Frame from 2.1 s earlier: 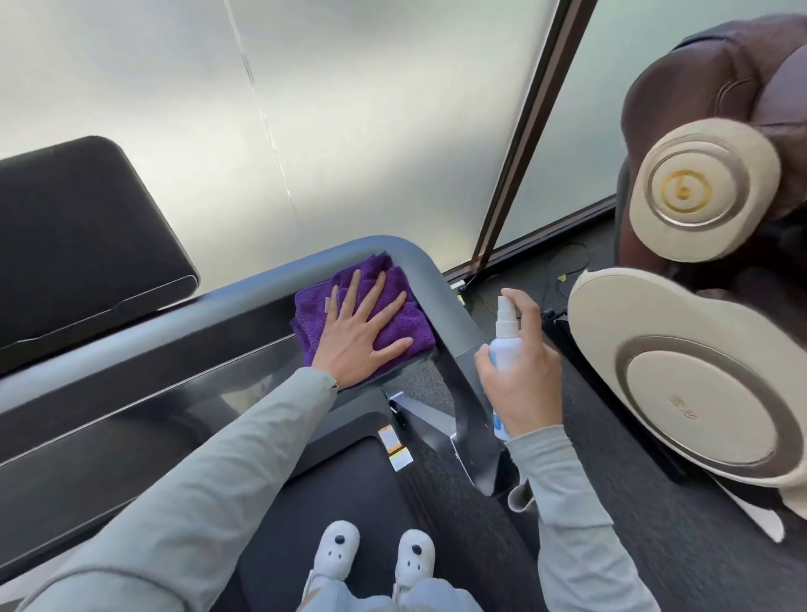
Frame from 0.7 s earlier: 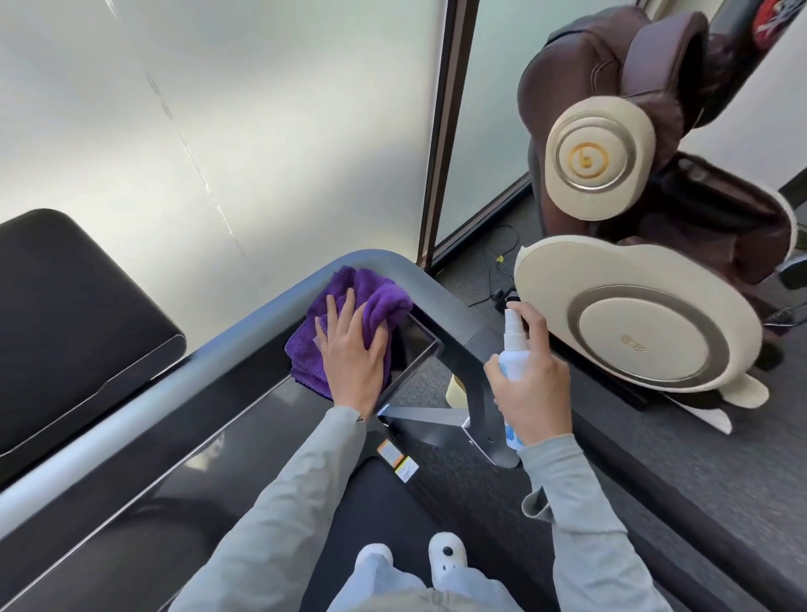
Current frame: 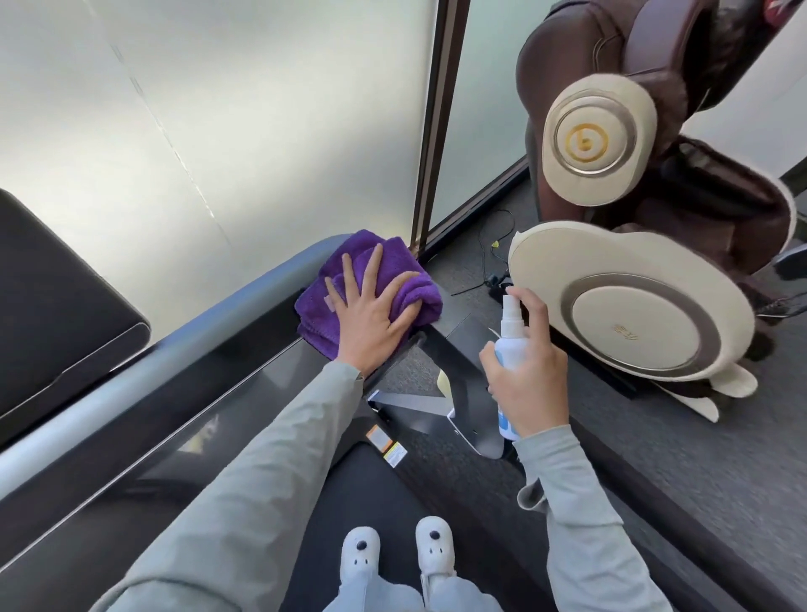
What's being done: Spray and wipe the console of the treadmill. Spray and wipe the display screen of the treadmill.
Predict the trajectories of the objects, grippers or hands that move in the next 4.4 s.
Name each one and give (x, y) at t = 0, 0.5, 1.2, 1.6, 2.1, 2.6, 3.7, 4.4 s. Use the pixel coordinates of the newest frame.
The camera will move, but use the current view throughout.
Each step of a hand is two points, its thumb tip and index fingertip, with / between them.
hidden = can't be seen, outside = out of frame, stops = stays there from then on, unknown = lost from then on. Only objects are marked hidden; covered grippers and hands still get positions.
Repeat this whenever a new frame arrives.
purple cleaning cloth: (367, 295) (377, 291) (436, 326) (421, 308) (478, 351) (484, 462) (634, 578) (585, 539)
small white spray bottle: (513, 363) (530, 361) (597, 385) (593, 384) (626, 426) (745, 534) (724, 463) (708, 435)
left hand: (417, 299)/(410, 269) (434, 286)/(421, 268) (496, 330)/(479, 308) (479, 299)/(456, 279) (502, 349)/(486, 335) (501, 451)/(491, 434) (658, 559)/(625, 535) (595, 515)/(571, 501)
right hand: (490, 345)/(502, 292) (513, 351)/(526, 297) (569, 365)/(599, 311) (569, 369)/(589, 314) (594, 406)/(614, 347) (692, 500)/(748, 431) (690, 475)/(668, 421) (692, 439)/(656, 397)

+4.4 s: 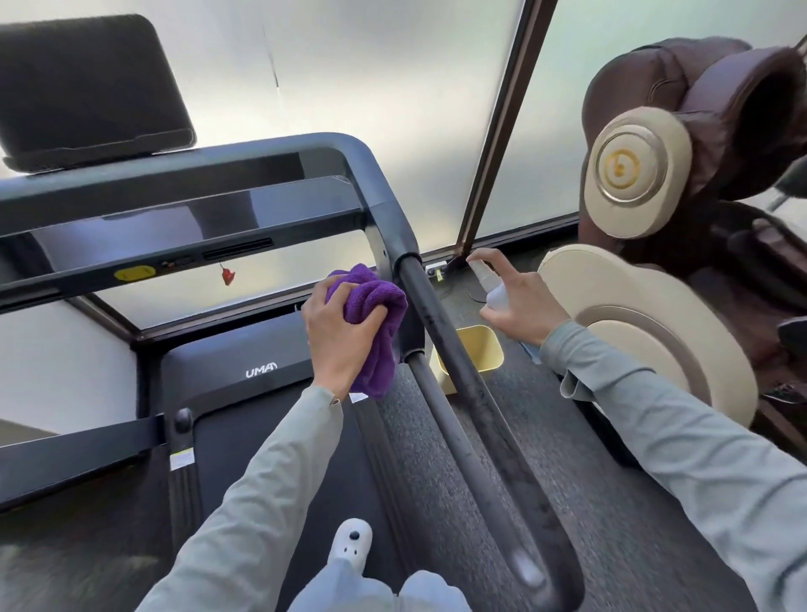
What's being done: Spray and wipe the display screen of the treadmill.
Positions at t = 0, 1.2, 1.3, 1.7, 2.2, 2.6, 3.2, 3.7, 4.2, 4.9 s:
purple cleaning cloth: (369, 319) (406, 394) (408, 400) (421, 423) (425, 419) (436, 344) (449, 335) (442, 326) (436, 314) (468, 377)
small white spray bottle: (504, 304) (579, 427) (593, 441) (622, 514) (622, 517) (580, 437) (550, 392) (560, 399) (563, 386) (550, 389)
left hand: (381, 303)/(371, 291) (421, 378)/(409, 363) (421, 384)/(409, 369) (435, 406)/(424, 389) (436, 403)/(426, 389) (445, 325)/(431, 312) (465, 314)/(450, 292) (472, 325)/(459, 299) (457, 299)/(440, 278) (491, 365)/(475, 337)
right hand: (491, 304)/(471, 258) (560, 420)/(545, 374) (571, 437)/(558, 388) (599, 508)/(578, 459) (593, 503)/(583, 450) (553, 426)/(551, 369) (525, 385)/(520, 330) (535, 391)/(534, 337) (538, 379)/(535, 324) (522, 382)/(524, 330)

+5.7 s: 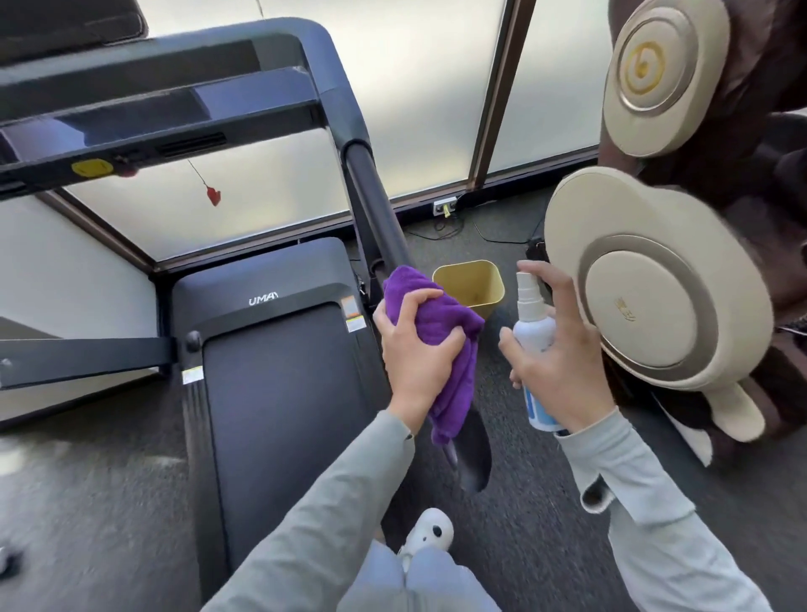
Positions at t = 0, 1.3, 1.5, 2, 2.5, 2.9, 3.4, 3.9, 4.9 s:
purple cleaning cloth: (435, 341) (460, 443) (463, 471) (465, 468) (461, 426) (438, 342) (403, 264) (378, 200) (458, 409)
small white spray bottle: (536, 347) (578, 469) (593, 504) (593, 522) (576, 488) (533, 420) (491, 322) (460, 252) (560, 420)
left hand: (460, 328)/(444, 294) (486, 451)/(438, 397) (478, 489)/(441, 429) (507, 491)/(445, 437) (501, 413)/(420, 367) (459, 306)/(378, 286) (420, 227)/(357, 216) (393, 159)/(333, 167) (482, 386)/(421, 352)
right hand: (505, 330)/(516, 269) (544, 434)/(577, 384) (562, 465)/(593, 422) (563, 481)/(594, 436) (548, 451)/(577, 404) (507, 394)/(529, 336) (468, 308)/(480, 248) (442, 242)/(449, 183) (530, 393)/(553, 337)

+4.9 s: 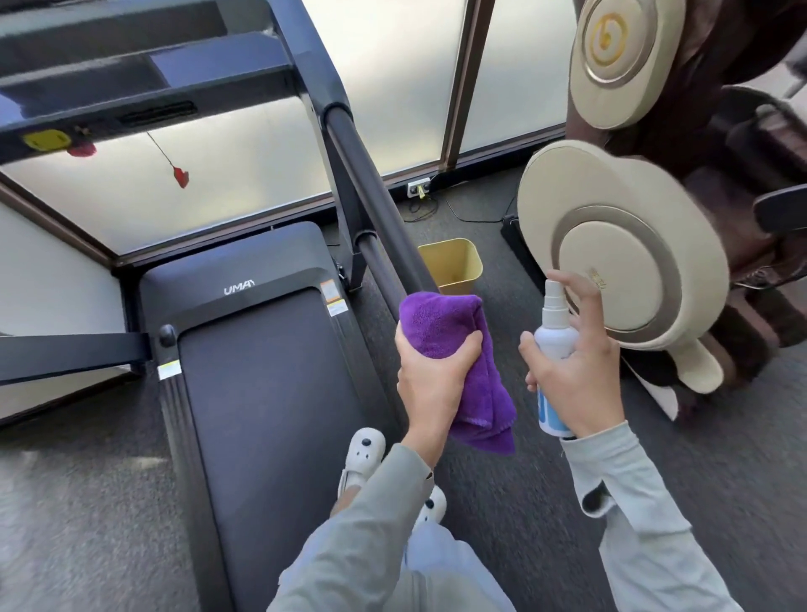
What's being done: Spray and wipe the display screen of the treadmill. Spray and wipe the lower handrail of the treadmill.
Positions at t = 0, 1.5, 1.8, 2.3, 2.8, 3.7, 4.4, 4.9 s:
purple cleaning cloth: (456, 360) (281, 297) (377, 312) (419, 300) (423, 317) (473, 388) (482, 416) (517, 417)
small white spray bottle: (556, 355) (340, 359) (441, 386) (532, 346) (514, 322) (511, 344) (499, 288) (466, 316)
left hand: (480, 333)/(416, 310) (288, 265)/(293, 237) (383, 275)/(354, 254) (444, 278)/(380, 259) (458, 296)/(418, 284) (493, 363)/(441, 374) (471, 383)/(473, 454) (498, 391)/(502, 458)
right hand: (526, 334)/(547, 276) (339, 342)/(373, 292) (428, 370)/(456, 309) (507, 331)/(520, 268) (492, 320)/(490, 272) (493, 352)/(481, 320) (491, 301)/(470, 292) (462, 327)/(438, 329)

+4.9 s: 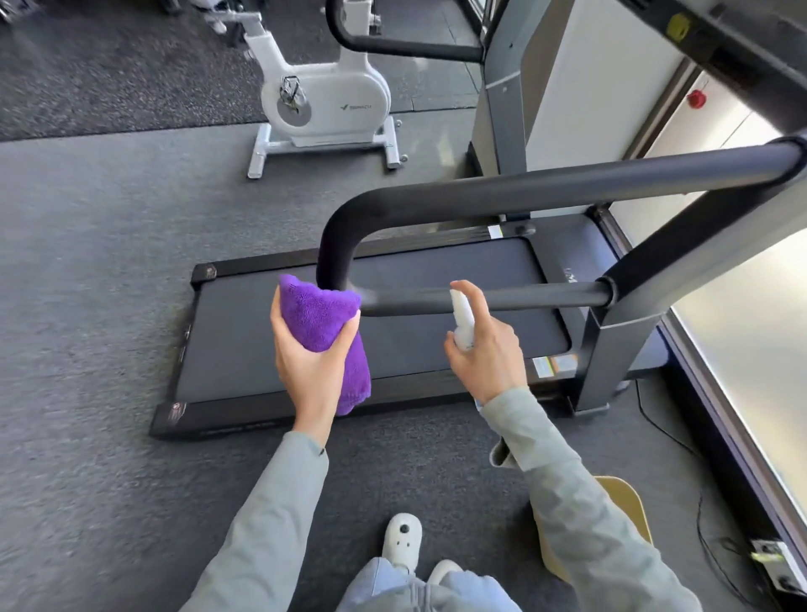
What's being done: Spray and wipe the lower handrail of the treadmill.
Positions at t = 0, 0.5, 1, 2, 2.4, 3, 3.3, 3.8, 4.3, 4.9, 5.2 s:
purple cleaning cloth: (324, 331) (345, 333) (356, 333) (372, 334) (418, 337) (428, 337) (419, 321) (402, 295) (471, 295) (419, 303) (520, 297)
small white spray bottle: (469, 341) (485, 337) (523, 327) (551, 335) (597, 336) (600, 338) (577, 330) (567, 327) (585, 325) (571, 316) (643, 334)
left hand: (359, 313)/(291, 284) (377, 316)/(315, 290) (386, 310)/(316, 294) (399, 306)/(322, 301) (446, 308)/(369, 300) (457, 314)/(381, 297) (454, 307)/(375, 290) (449, 287)/(393, 270) (531, 271)/(492, 255) (471, 281)/(434, 281) (583, 283)/(547, 275)
right hand: (455, 331)/(453, 282) (471, 325)/(472, 272) (501, 326)/(519, 265) (534, 334)/(536, 283) (579, 331)/(583, 286) (576, 332)/(587, 287) (559, 328)/(561, 278) (548, 325)/(550, 275) (565, 324)/(570, 274) (552, 312)/(558, 262) (617, 328)/(637, 277)

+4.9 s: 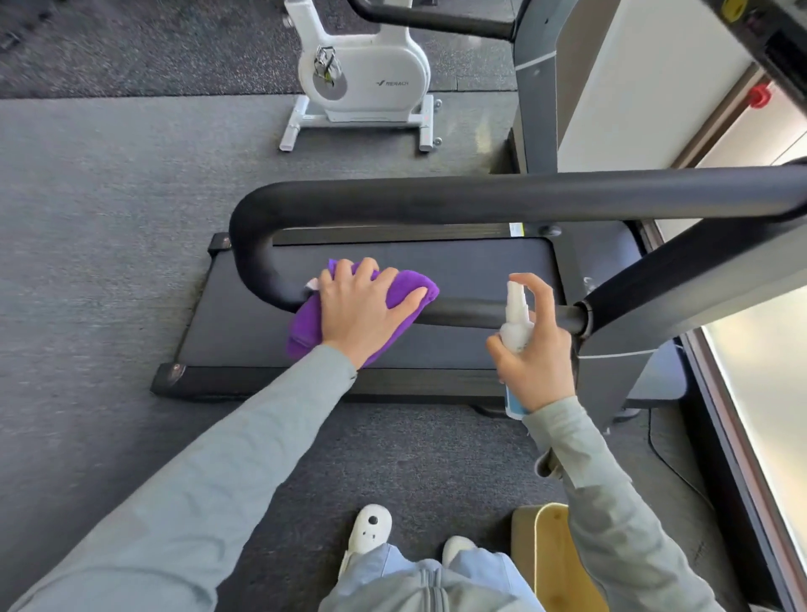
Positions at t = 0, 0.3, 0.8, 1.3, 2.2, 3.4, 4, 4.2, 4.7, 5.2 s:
purple cleaning cloth: (362, 307) (480, 313) (395, 310) (493, 317) (455, 314) (348, 311) (338, 305) (337, 301) (295, 305) (435, 314)
small white spray bottle: (517, 346) (596, 379) (592, 364) (627, 379) (616, 388) (536, 375) (541, 390) (547, 387) (525, 358) (610, 383)
left hand: (418, 291)/(387, 284) (549, 307)/(516, 291) (465, 305)/(435, 283) (560, 326)/(534, 290) (527, 322)/(491, 288) (407, 299)/(364, 290) (331, 274)/(295, 311) (329, 262)/(286, 307) (298, 270)/(262, 300) (437, 279)/(411, 311)
right hand: (499, 337)/(509, 281) (571, 366)/(597, 312) (573, 355)/(596, 300) (603, 366)/(634, 310) (593, 373)/(625, 316) (515, 365)/(531, 306) (518, 380)/(525, 325) (524, 379)/(532, 325) (504, 353)/(507, 298) (582, 372)/(601, 320)

